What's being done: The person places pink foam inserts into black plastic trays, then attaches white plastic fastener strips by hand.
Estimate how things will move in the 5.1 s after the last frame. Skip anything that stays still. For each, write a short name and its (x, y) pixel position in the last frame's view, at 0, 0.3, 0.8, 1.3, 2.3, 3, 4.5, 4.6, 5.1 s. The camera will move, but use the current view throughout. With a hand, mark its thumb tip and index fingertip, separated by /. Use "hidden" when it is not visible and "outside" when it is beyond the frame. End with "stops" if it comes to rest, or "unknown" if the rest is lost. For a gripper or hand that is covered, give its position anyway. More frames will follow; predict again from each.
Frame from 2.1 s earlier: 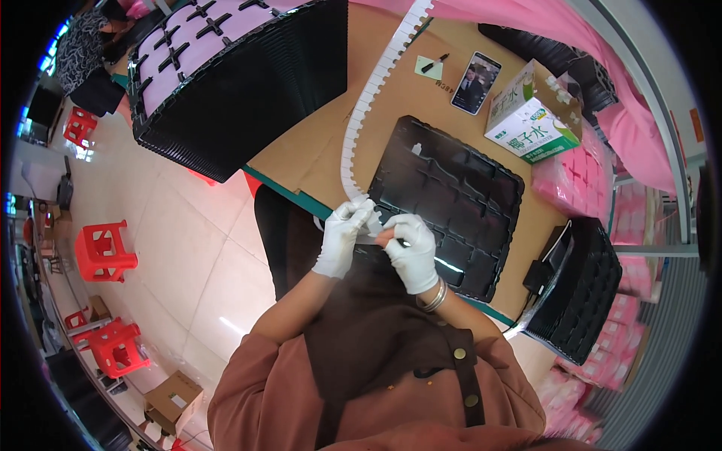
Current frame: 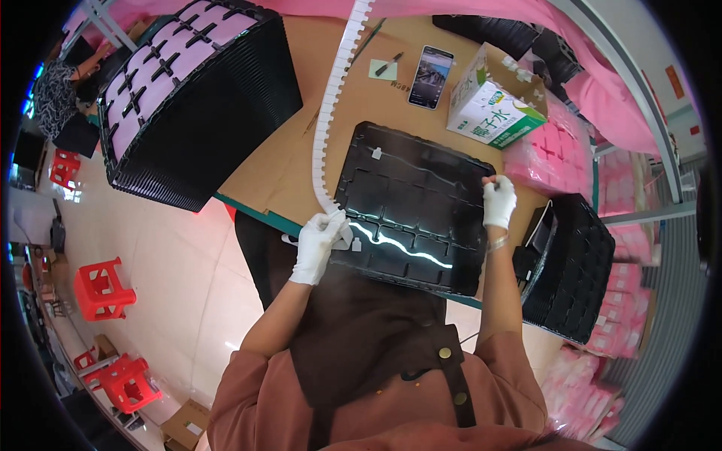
long white notched strip: (331, 104) (334, 101) (350, 102) (335, 105) (331, 107) (331, 110) (335, 110) (337, 106) (339, 98)
left hand: (340, 215)/(341, 220) (342, 214)/(342, 220) (354, 221)/(354, 229) (344, 217)/(345, 222) (337, 219)/(339, 220) (337, 219)/(339, 219) (335, 212)/(342, 217) stops
right hand: (482, 183)/(485, 184) (480, 174)/(494, 167) (363, 231)/(364, 228) (443, 245)/(446, 245) (463, 270)/(464, 266) (469, 268)/(470, 266) (394, 152)/(392, 148) (392, 150)/(391, 147) (384, 151)/(386, 152)

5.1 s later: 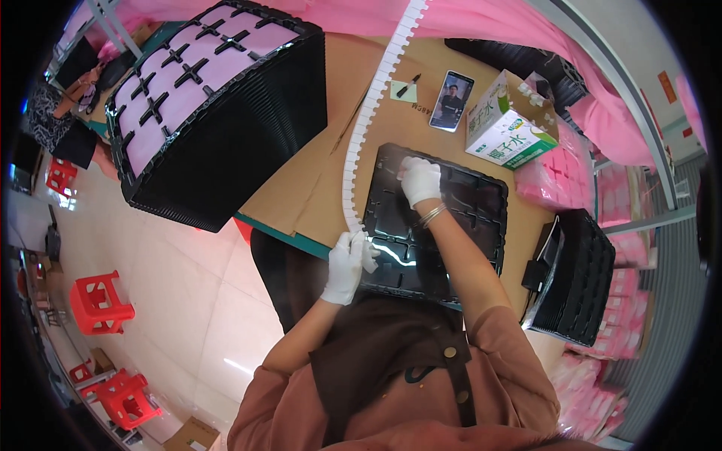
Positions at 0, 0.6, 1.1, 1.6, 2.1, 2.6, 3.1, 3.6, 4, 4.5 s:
long white notched strip: (364, 120) (380, 111) (364, 105) stops
pink foam insert sheet: hidden hidden hidden (570, 169) (462, 244) (421, 253) (453, 265) (434, 238) (433, 229) (430, 229)
left hand: (362, 235)/(365, 241) (350, 233)/(354, 234) (266, 247)/(258, 244) (383, 240)/(383, 237) (417, 225)/(416, 224) (375, 221)/(374, 223) (367, 262)/(360, 235) (385, 216)/(368, 197) (387, 210)/(367, 186) (400, 199)/(386, 178)
right hand: (404, 173)/(405, 174) (541, 102)/(540, 104) (538, 180)/(539, 175) (583, 172)/(583, 167) (454, 273)/(452, 270) (481, 247)/(480, 251) (538, 270)/(538, 267) (498, 201)/(498, 198) (493, 193)/(497, 185) (496, 205)/(502, 198)

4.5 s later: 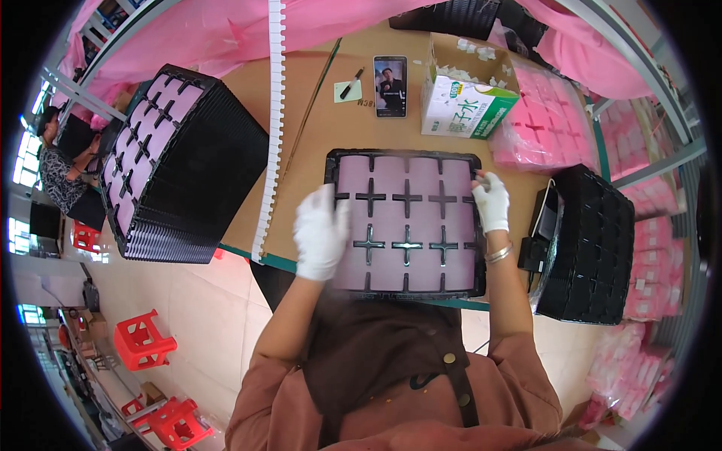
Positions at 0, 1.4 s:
left hand: (347, 204)/(328, 187) (331, 282)/(329, 278)
right hand: (474, 183)/(481, 173) (493, 258)/(496, 254)

